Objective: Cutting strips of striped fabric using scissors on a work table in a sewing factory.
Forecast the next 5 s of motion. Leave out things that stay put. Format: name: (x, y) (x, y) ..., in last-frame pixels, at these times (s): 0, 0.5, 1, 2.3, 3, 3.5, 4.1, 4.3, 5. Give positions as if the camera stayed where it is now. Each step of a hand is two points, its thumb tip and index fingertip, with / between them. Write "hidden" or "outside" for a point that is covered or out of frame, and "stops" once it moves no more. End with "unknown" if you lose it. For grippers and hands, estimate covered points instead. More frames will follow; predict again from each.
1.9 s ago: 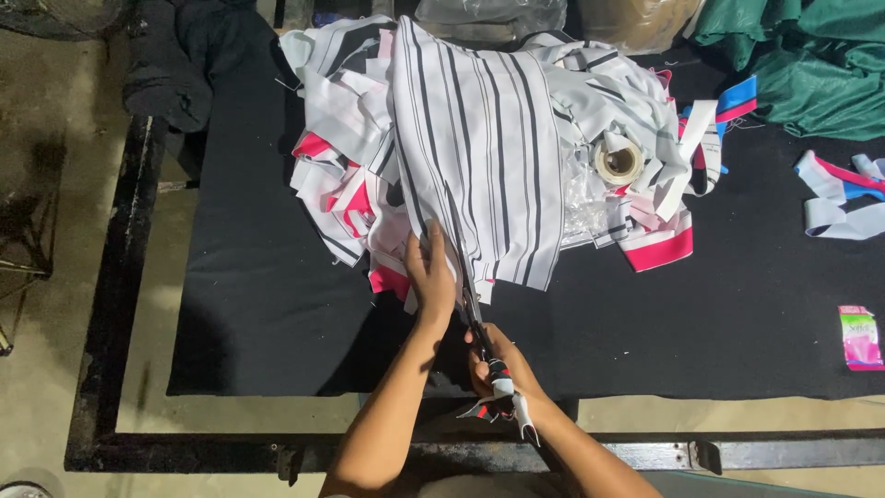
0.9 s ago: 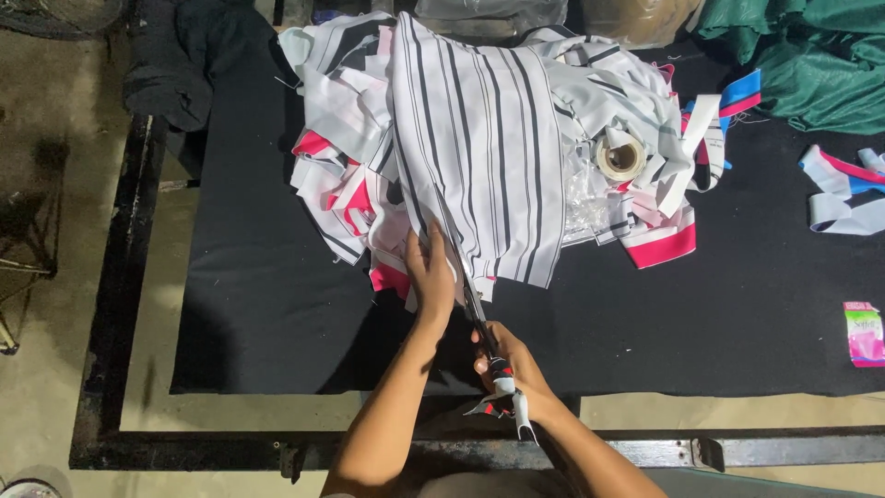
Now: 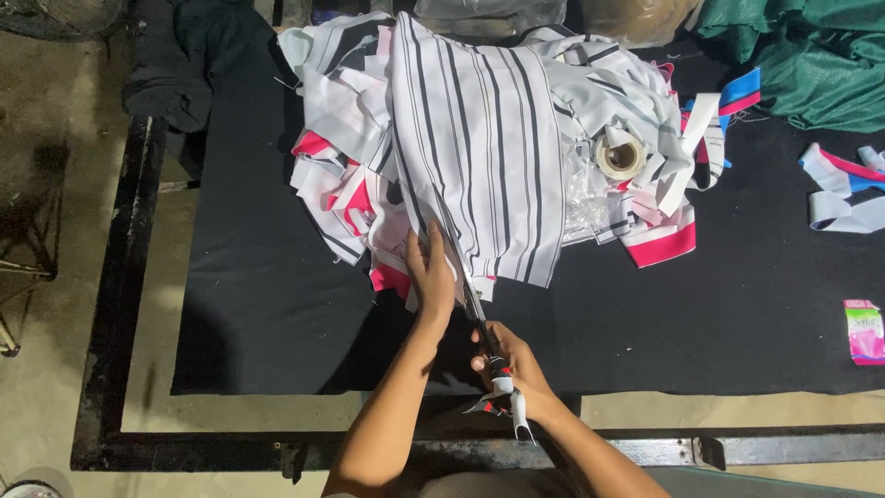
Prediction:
large metal scissors with cloth-wrapped handles: (474, 307) (474, 307) (475, 307) (640, 258) (650, 197) (659, 198) stops
white fabric piece with black stripes: (478, 158) (479, 158) (479, 158) (473, 157) (473, 159) (479, 162) (567, 35) outside (501, 135)
left hand: (430, 229)/(422, 220) (431, 230)/(411, 229) (431, 230)/(411, 229) (403, 210)/(407, 226) (447, 220)/(406, 203) (447, 226)/(437, 229) (516, 8)/(484, 30) outside/(520, 13) (452, 193)/(431, 194)
right hand: (470, 357)/(474, 350) (465, 359)/(476, 352) (466, 355)/(477, 352) (623, 300)/(633, 290) (627, 269)/(649, 242) (552, 259)/(562, 252) (691, 53)/(668, 10) (746, 56)/(718, 36) (581, 217)/(572, 200)

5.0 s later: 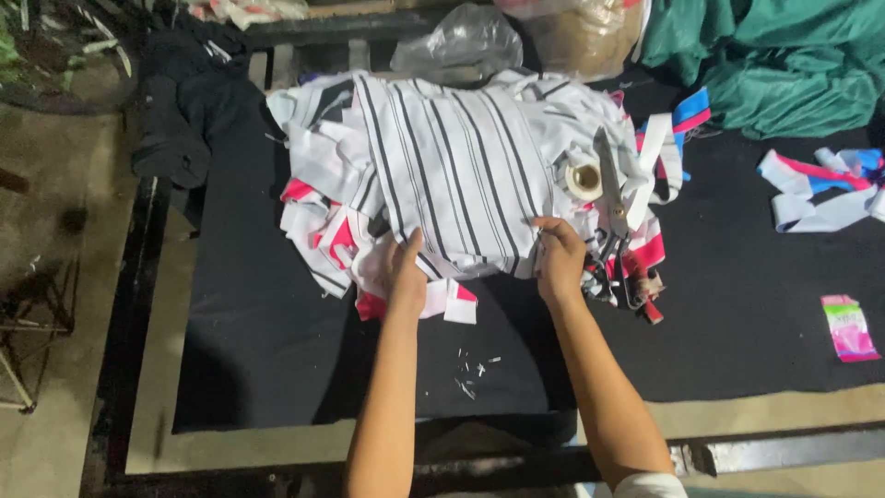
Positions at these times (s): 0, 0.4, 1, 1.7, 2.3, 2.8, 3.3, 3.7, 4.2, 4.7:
white fabric piece with black stripes: (458, 174) (448, 182) (478, 201) (480, 185) (474, 206) (476, 209) (477, 198) (426, 46) (431, 193) (446, 219)
left hand: (418, 231)/(403, 233) (396, 260)/(387, 222) (408, 250)/(417, 262) (433, 270)/(429, 260) (430, 245)/(441, 253) (428, 256)/(436, 268) (400, 182)/(378, 195) (337, 46)/(335, 43) (432, 307)/(451, 291) (432, 296)/(405, 289)
right hand: (541, 241)/(529, 227) (548, 264)/(527, 225) (547, 244)/(560, 263) (520, 255)/(559, 210) (476, 268)/(478, 271) (506, 251)/(505, 254) (543, 193)/(539, 190) (598, 42)/(605, 65) (542, 244)/(533, 228) (512, 297)/(507, 281)

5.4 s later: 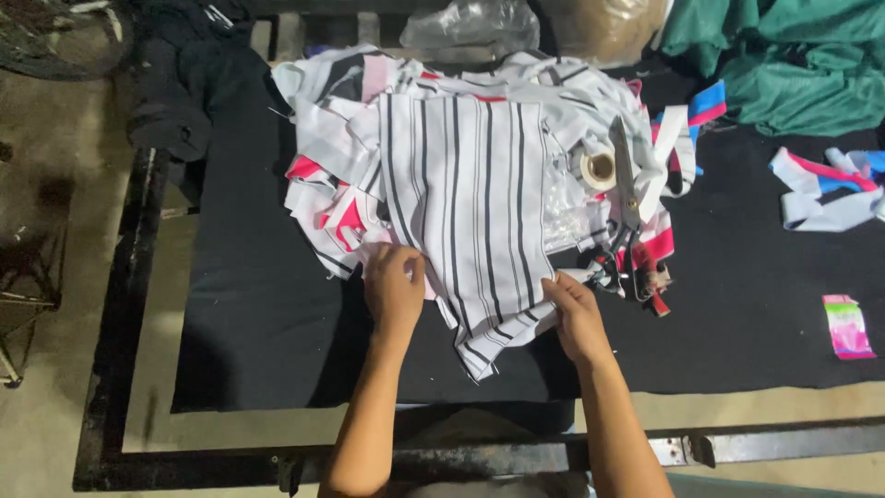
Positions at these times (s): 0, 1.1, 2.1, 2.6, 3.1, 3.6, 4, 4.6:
large metal scissors with cloth-wrapped handles: (629, 206) (629, 206) (629, 206) (629, 206) (636, 204) (637, 206) (637, 217) (565, 264)
white fabric piece with black stripes: (470, 219) (484, 301) (466, 164) (475, 178) (478, 181) (481, 181) (473, 189) (460, 185)
left hand: (417, 258)/(417, 259) (419, 205)/(409, 199) (419, 215)/(405, 213) (414, 222)/(413, 218) (445, 229)/(439, 249) (457, 248)/(454, 244) (446, 238)/(440, 262) (452, 238)/(449, 243)
right hand: (548, 282)/(545, 295) (556, 280)/(561, 230) (559, 200)/(578, 166) (580, 261)/(580, 230) (622, 244)/(622, 234) (621, 268)/(636, 257) (633, 255)/(645, 245) (618, 291)/(566, 317)

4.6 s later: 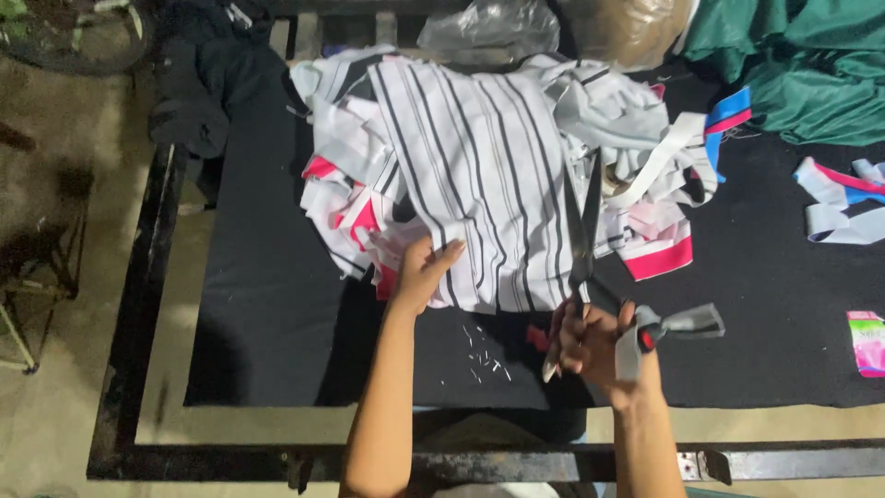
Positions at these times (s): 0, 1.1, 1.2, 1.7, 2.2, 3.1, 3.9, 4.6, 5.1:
large metal scissors with cloth-wrapped handles: (584, 270) (515, 362) (511, 353) (493, 313) (492, 313) (482, 329) stops
left hand: (468, 240)/(464, 245) (441, 232)/(453, 222) (437, 232)/(444, 220) (441, 237)/(445, 221) (433, 236)/(442, 259) (431, 240)/(419, 238) stops
right hand: (637, 299)/(582, 323) (548, 437)/(518, 424) (530, 416)/(514, 398) (515, 373)/(496, 373) (503, 371)/(494, 371) (490, 386)/(482, 387) (517, 413)/(480, 395) (522, 418)/(488, 396) (508, 395)/(494, 399)

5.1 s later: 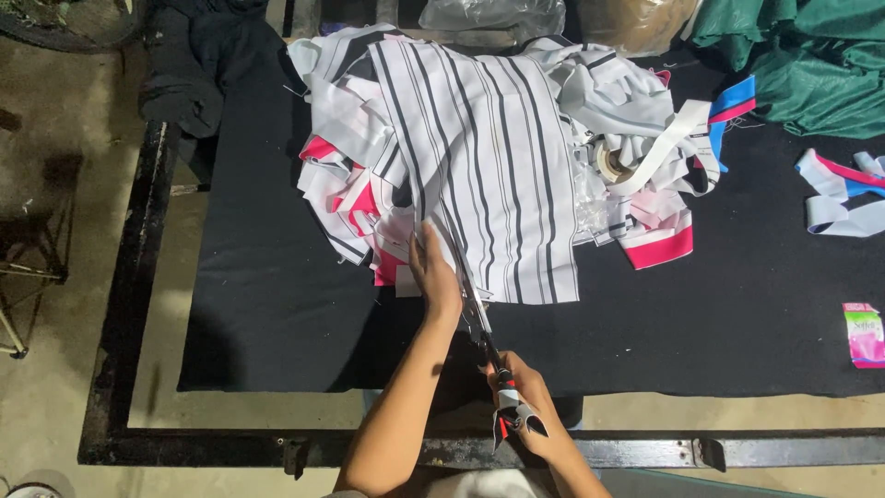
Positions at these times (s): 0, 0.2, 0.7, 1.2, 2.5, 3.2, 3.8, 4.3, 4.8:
large metal scissors with cloth-wrapped handles: (480, 322) (480, 323) (480, 323) (478, 323) (643, 281) (651, 199) (659, 198) stops
left hand: (423, 228)/(415, 227) (423, 229)/(413, 229) (424, 231)/(411, 233) (423, 231)/(411, 232) (410, 213)/(396, 212) (425, 214)/(410, 213) (468, 236)/(435, 195) (453, 230)/(403, 172) (470, 240)/(466, 216)
right hand: (506, 384)/(491, 387) (505, 381)/(493, 388) (508, 386)/(489, 387) (501, 381)/(488, 385) (642, 317)/(650, 299) (646, 258)/(666, 238) (544, 280)/(546, 263) (565, 263)/(560, 261) (570, 274)/(565, 273)

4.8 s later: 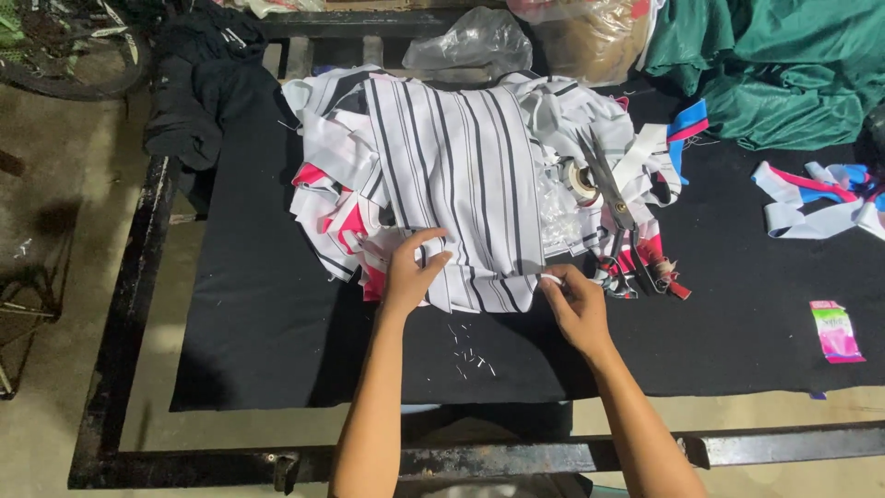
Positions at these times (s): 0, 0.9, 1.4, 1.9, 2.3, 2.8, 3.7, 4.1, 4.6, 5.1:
white fabric piece with black stripes: (459, 194) (471, 190) (479, 86) (463, 184) stops
left hand: (451, 253)/(447, 230) (452, 197)/(440, 166) (465, 124)/(460, 84) (443, 242)/(437, 227) (425, 236)/(416, 219) (439, 236)/(442, 236) (434, 235)/(419, 236) (430, 239)/(419, 241) (434, 238)/(406, 223) (431, 227)/(425, 227)
right hand: (545, 280)/(541, 281) (514, 171)/(516, 179) (604, 113)/(587, 114) (562, 227)/(553, 233) (555, 235)/(555, 232) (559, 237)/(560, 232) (556, 245)/(572, 229) (551, 256)/(561, 239) (542, 255)/(541, 249) (599, 237)/(602, 225)

